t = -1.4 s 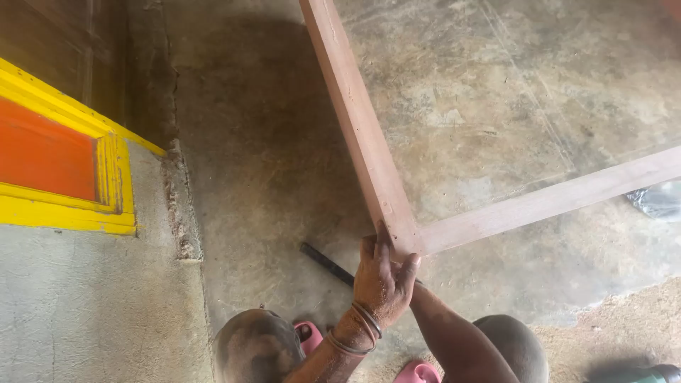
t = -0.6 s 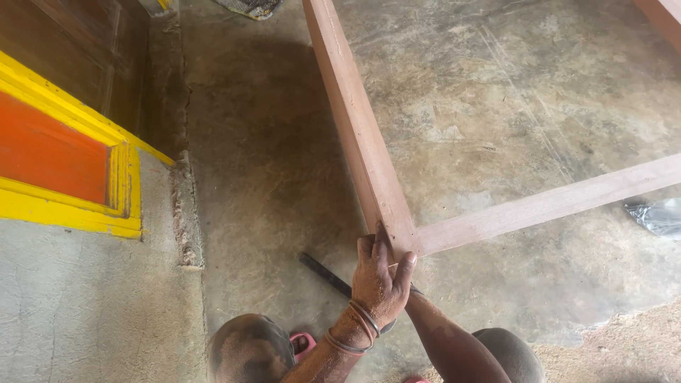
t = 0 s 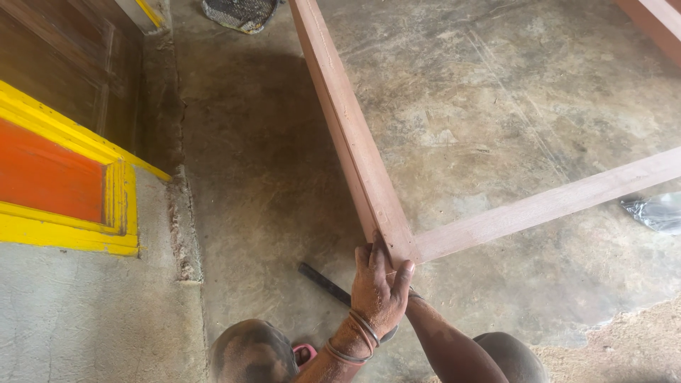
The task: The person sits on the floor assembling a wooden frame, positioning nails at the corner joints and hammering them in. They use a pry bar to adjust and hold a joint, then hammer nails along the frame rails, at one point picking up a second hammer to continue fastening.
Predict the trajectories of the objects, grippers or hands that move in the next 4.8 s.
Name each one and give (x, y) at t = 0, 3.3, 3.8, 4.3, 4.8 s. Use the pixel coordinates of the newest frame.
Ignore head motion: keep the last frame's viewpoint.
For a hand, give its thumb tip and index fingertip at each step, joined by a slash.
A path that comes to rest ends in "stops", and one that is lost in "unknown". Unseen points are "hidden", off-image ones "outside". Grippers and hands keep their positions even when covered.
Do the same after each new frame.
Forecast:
wooden frame: (401, 238) (354, 127) (354, 154) (388, 181) (413, 195)
left hand: (409, 265)/(376, 232) outside (296, 38)/(289, 12) (337, 65)/(375, 39) (367, 80)/(399, 74)

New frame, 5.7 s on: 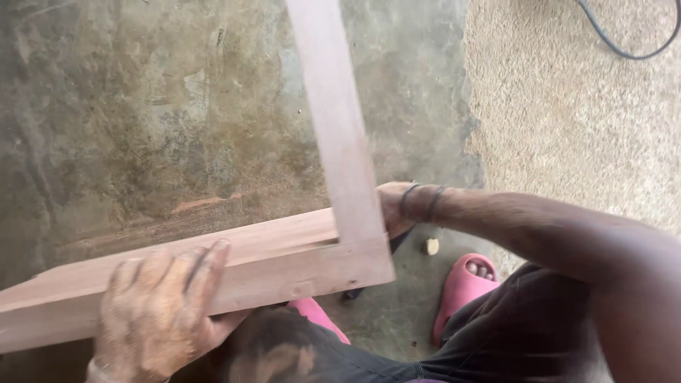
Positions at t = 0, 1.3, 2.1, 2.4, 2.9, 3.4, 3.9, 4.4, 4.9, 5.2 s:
wooden frame: (356, 218) (334, 215) (336, 212) (344, 214) (352, 211) (348, 219) (349, 225) stops
black claw hammer: (397, 243) (397, 243) (397, 243) (397, 243) (397, 243) (426, 249) (428, 267) (427, 272) (429, 268) (423, 268)
left hand: (242, 301)/(220, 241) (279, 289)/(250, 240) (298, 284)/(270, 241) (300, 289)/(270, 240) (297, 286)/(270, 242) (297, 295)/(271, 247) (294, 297)/(272, 252) stops
right hand: (375, 233)/(358, 223) (359, 236)/(350, 231) (355, 237)/(346, 227) (375, 222)/(369, 198) (390, 219)/(397, 222) (415, 245)/(414, 242) (404, 280)/(404, 277) (403, 284)/(404, 279) (407, 283)/(408, 277) (401, 288)/(404, 282)

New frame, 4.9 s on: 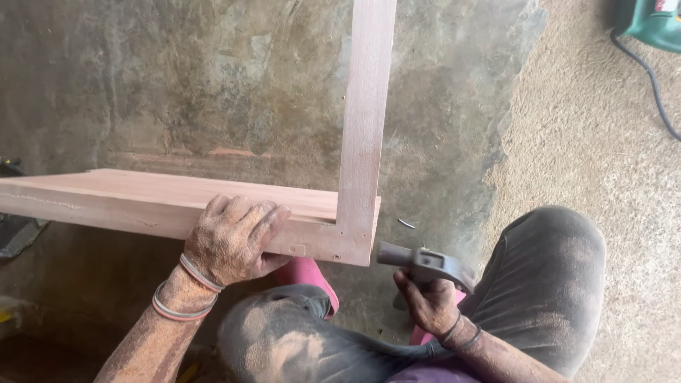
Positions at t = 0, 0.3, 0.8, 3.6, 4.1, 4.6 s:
wooden frame: (356, 204) (357, 208) (360, 195) hidden hidden (421, 195)
black claw hammer: (426, 273) (421, 272) (420, 252) (460, 281) (456, 286) (456, 290)
right hand: (402, 282)/(404, 277) (395, 285)/(399, 281) (376, 261)/(384, 240) (428, 252)/(443, 234) (434, 258)/(447, 240) (420, 261)/(437, 238)

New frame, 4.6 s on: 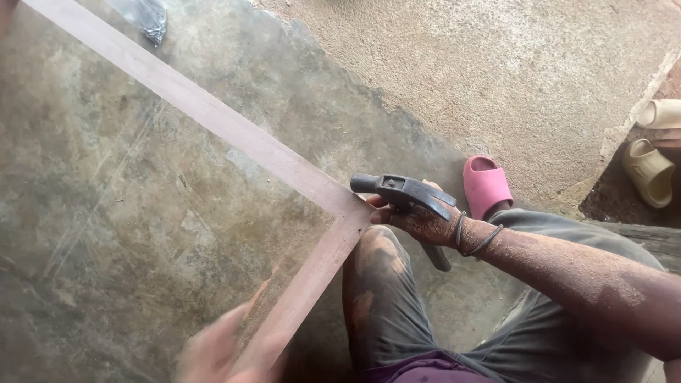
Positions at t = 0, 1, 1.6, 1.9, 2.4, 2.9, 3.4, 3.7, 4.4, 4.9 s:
wooden frame: (330, 196) (319, 243) (329, 231) (325, 227) (323, 223) (331, 213) (319, 219) (321, 212) (326, 200) (330, 203)
black claw hammer: (415, 209) (479, 164) stops
left hand: (300, 361)/(253, 332) (324, 312)/(298, 278) (332, 311)/(302, 276) (333, 311)/(301, 274) (335, 302)/(303, 267) (339, 286)/(313, 252) (323, 290)/(306, 260) (326, 287)/(307, 254) (330, 280)/(311, 246) (333, 284)/(310, 250)
right hand: (375, 222)/(369, 202) (416, 178)/(418, 154) (372, 222)/(361, 221) (371, 221)/(361, 221) (372, 231)/(359, 223) (371, 237)/(356, 209) (447, 219)/(450, 196) (395, 221)/(387, 196) (372, 231)/(361, 211) (375, 229)/(359, 199)

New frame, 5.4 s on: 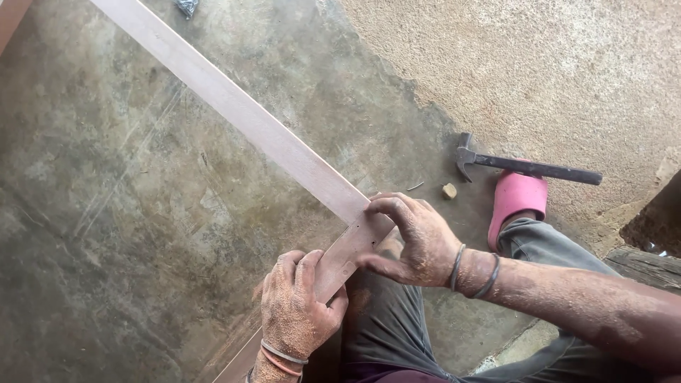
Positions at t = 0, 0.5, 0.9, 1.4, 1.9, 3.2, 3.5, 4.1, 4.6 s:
wooden frame: (343, 199) (340, 199) (336, 197) (339, 199) (337, 198) (328, 200) stops
black claw hammer: (524, 168) (524, 168) (524, 168) (524, 168) (524, 168) (516, 162) (522, 177) (486, 191) (468, 272)
small metal nail: hidden hidden hidden (347, 251) (326, 244) (355, 248) (358, 253) (364, 249) hidden
left hand: (338, 291)/(317, 251) (338, 289)/(317, 250) (319, 290)/(297, 258) (342, 254)/(337, 245) (323, 251)/(324, 241) (356, 249)/(355, 240) (358, 253)/(354, 244) stops
right hand: (363, 263)/(368, 207) (374, 253)/(370, 203) (384, 241)/(370, 203) (384, 241)/(373, 205) (381, 240)/(366, 202) (511, 187)/(518, 160) (505, 181)/(514, 165) (522, 246)/(498, 195) (525, 315)/(492, 255)

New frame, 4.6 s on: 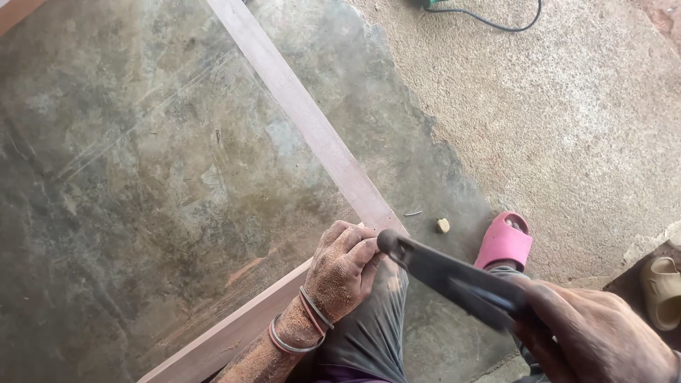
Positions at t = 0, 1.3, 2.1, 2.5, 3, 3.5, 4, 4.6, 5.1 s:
black claw hammer: (473, 289) (486, 296) (470, 288) (487, 282) (469, 290) (490, 293) (483, 280) (472, 305) (510, 324)
left hand: (383, 254)/(385, 244) (381, 265)/(389, 236) (381, 263)/(390, 237) (373, 263)/(346, 207) (374, 266)/(351, 225) (372, 264)/(354, 235) (377, 269)/(360, 234) (360, 259)/(373, 229) (363, 260)/(380, 229)
right hand: (521, 335)/(499, 277) (535, 342)/(516, 288) (506, 331)/(499, 292) (529, 333)/(517, 291) (516, 342)/(502, 297) (526, 345)/(520, 291) (521, 338)/(518, 317) (519, 353)/(508, 310) (558, 363)/(544, 320)

